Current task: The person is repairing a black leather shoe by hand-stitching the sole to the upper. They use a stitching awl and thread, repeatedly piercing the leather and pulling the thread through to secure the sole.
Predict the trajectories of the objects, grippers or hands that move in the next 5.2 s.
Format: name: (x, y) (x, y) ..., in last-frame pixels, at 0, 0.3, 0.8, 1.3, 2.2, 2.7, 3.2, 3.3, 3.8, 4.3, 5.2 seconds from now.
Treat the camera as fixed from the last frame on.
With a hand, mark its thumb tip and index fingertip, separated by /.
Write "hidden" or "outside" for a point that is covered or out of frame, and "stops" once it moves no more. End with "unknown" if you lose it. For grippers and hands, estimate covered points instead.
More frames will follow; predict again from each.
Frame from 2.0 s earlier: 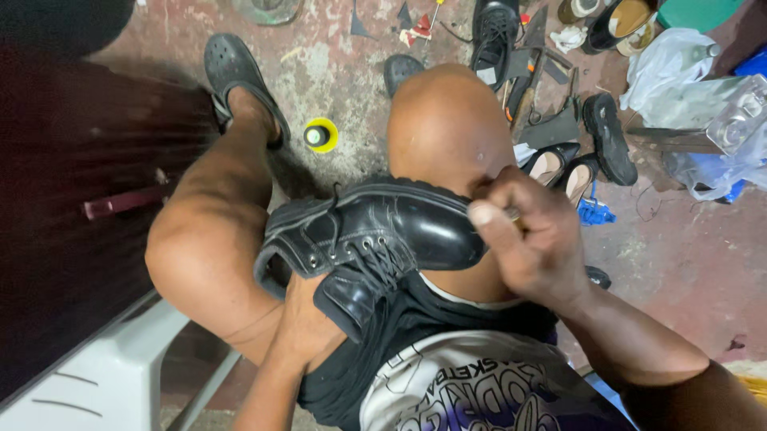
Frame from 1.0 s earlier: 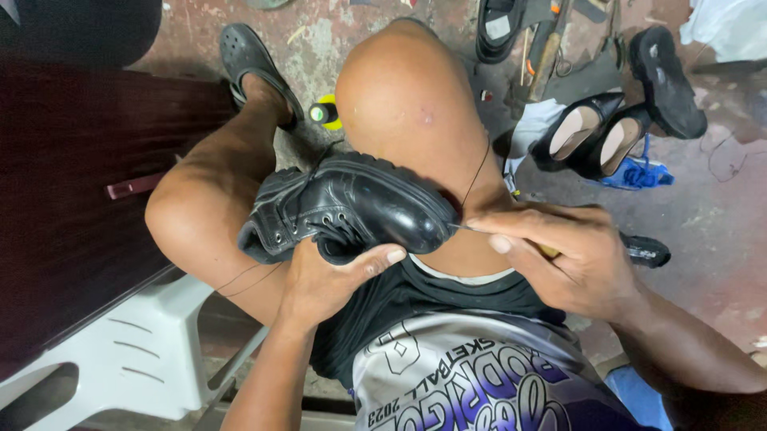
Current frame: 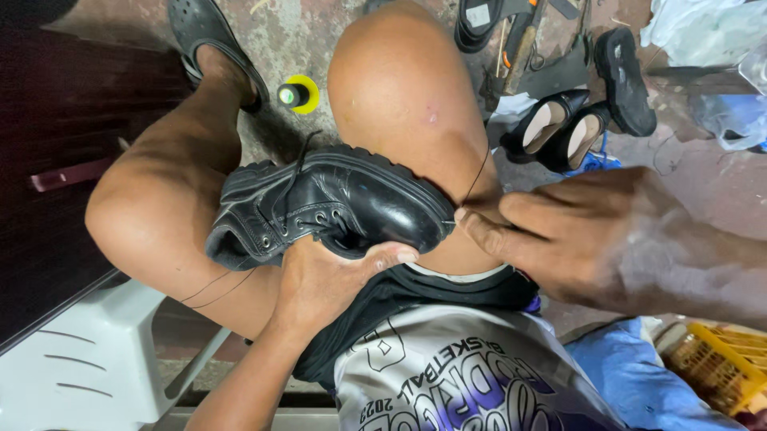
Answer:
black leather lace-up shoe: (333, 206) (316, 202) (316, 196) (314, 201) (327, 205) (318, 212) (327, 219) (329, 215) (327, 202) (320, 204) (331, 199)
stitching awl with golden handle: (509, 227) (490, 218) (488, 214) (491, 222) (496, 239) (496, 239) (496, 239) (522, 220) (500, 205) (476, 219) (476, 218)
black stitching thread: (478, 177) (478, 177) (478, 177) hidden hidden (224, 302) hidden hidden hidden hidden hidden
left hand: (409, 252)/(379, 224) (405, 249)/(380, 222) (406, 244)/(376, 223) (412, 233)/(373, 218) (280, 302)/(251, 281) (207, 340)/(225, 342) (339, 252)/(343, 240) (342, 255)/(350, 235) (342, 246)/(353, 232) (346, 238)/(358, 214) (343, 240)/(354, 221)
right hand: (516, 231)/(480, 217) (511, 230)/(477, 216) (504, 238)/(469, 213) (466, 213)/(466, 202) (395, 280)/(364, 280) (381, 281)/(374, 277) (501, 250)/(484, 184) (536, 239)/(526, 198) (506, 228)/(491, 202) (471, 221)/(446, 198) (470, 218)/(480, 209)

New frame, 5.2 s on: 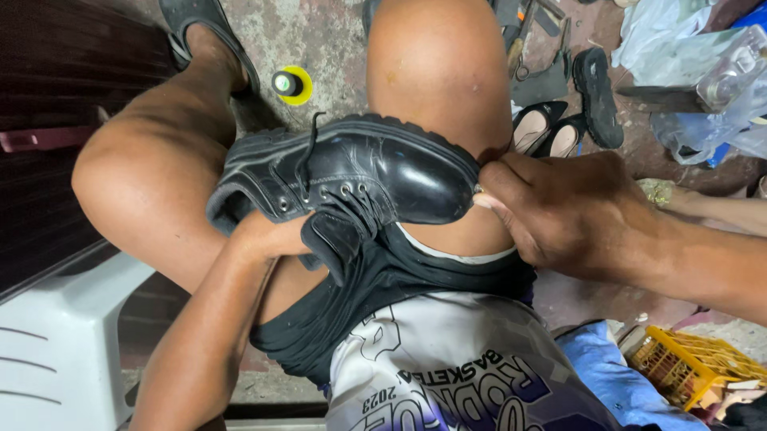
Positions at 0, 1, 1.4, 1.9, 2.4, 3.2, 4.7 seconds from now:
black leather lace-up shoe: (345, 182) (347, 188) (348, 178) (378, 188) (378, 188) (378, 188) (362, 193)
stitching awl with golden handle: (509, 195) (524, 199) (532, 199) (633, 156) (612, 173) (577, 203) hidden
black stitching thread: hidden hidden (510, 156) (518, 175) (538, 200) (526, 209) (250, 277)
left hand: (349, 228)/(360, 209) (340, 240)/(351, 227) (337, 239)/(350, 212) (271, 262)/(277, 228) (540, 206)/(541, 190) (537, 243)/(547, 135) (255, 293)/(268, 296)
right hand: (492, 201)/(503, 192) (504, 216)/(529, 184) (519, 202)/(510, 179) (564, 172)/(630, 169) (543, 224)/(606, 185) (521, 196)/(534, 188) (473, 212)/(506, 144)

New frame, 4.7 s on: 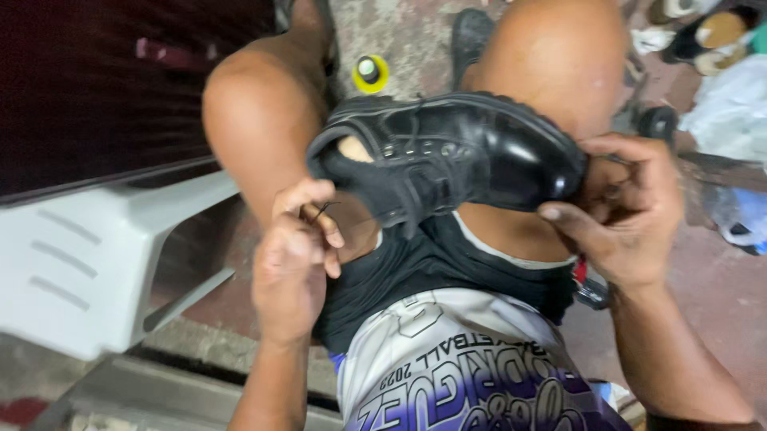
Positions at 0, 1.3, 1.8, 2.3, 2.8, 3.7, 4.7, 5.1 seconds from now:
black leather lace-up shoe: (449, 156) (445, 162) (424, 172) (419, 175) (426, 173) (435, 175) (491, 155) (487, 149)
stitching awl with golden handle: hidden (595, 202) (593, 228) (585, 216) (570, 187) (537, 124) (624, 220) (613, 211)
black stitching thread: (321, 213) (279, 208) (543, 194) (546, 198) (628, 208) (281, 262) (580, 158) (580, 158)
left hand: (324, 228)/(331, 237) (394, 206)/(389, 212) (401, 209)/(408, 181) (383, 195)/(387, 175) (410, 195)/(405, 184) (403, 228)/(395, 229) (544, 221)/(559, 126) (540, 217)/(554, 126)
right hand: (539, 204)/(589, 144) (530, 221)/(570, 160) (557, 261)/(573, 175) (549, 234)/(560, 207) (625, 198)/(614, 214) (519, 130)/(550, 156) (595, 215)/(578, 187) (597, 215)/(576, 185)

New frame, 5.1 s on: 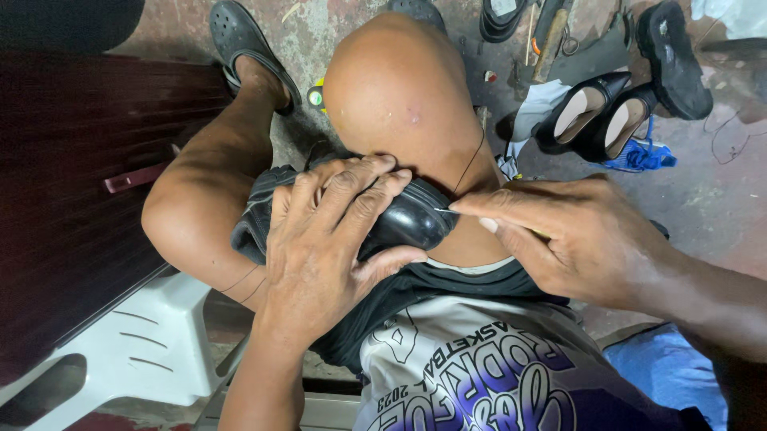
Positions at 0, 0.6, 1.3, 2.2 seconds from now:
black leather lace-up shoe: (345, 213) (328, 211) (315, 207) (293, 208)
stitching awl with golden handle: (509, 221) (511, 211) (485, 212) hidden
left hand: (421, 258)/(396, 173) (414, 253)/(396, 173) (402, 248)/(387, 175) (393, 253)/(374, 178)
right hand: (496, 229)/(466, 204) (496, 217)/(470, 208) (497, 216)/(486, 212) (455, 209)/(451, 202)

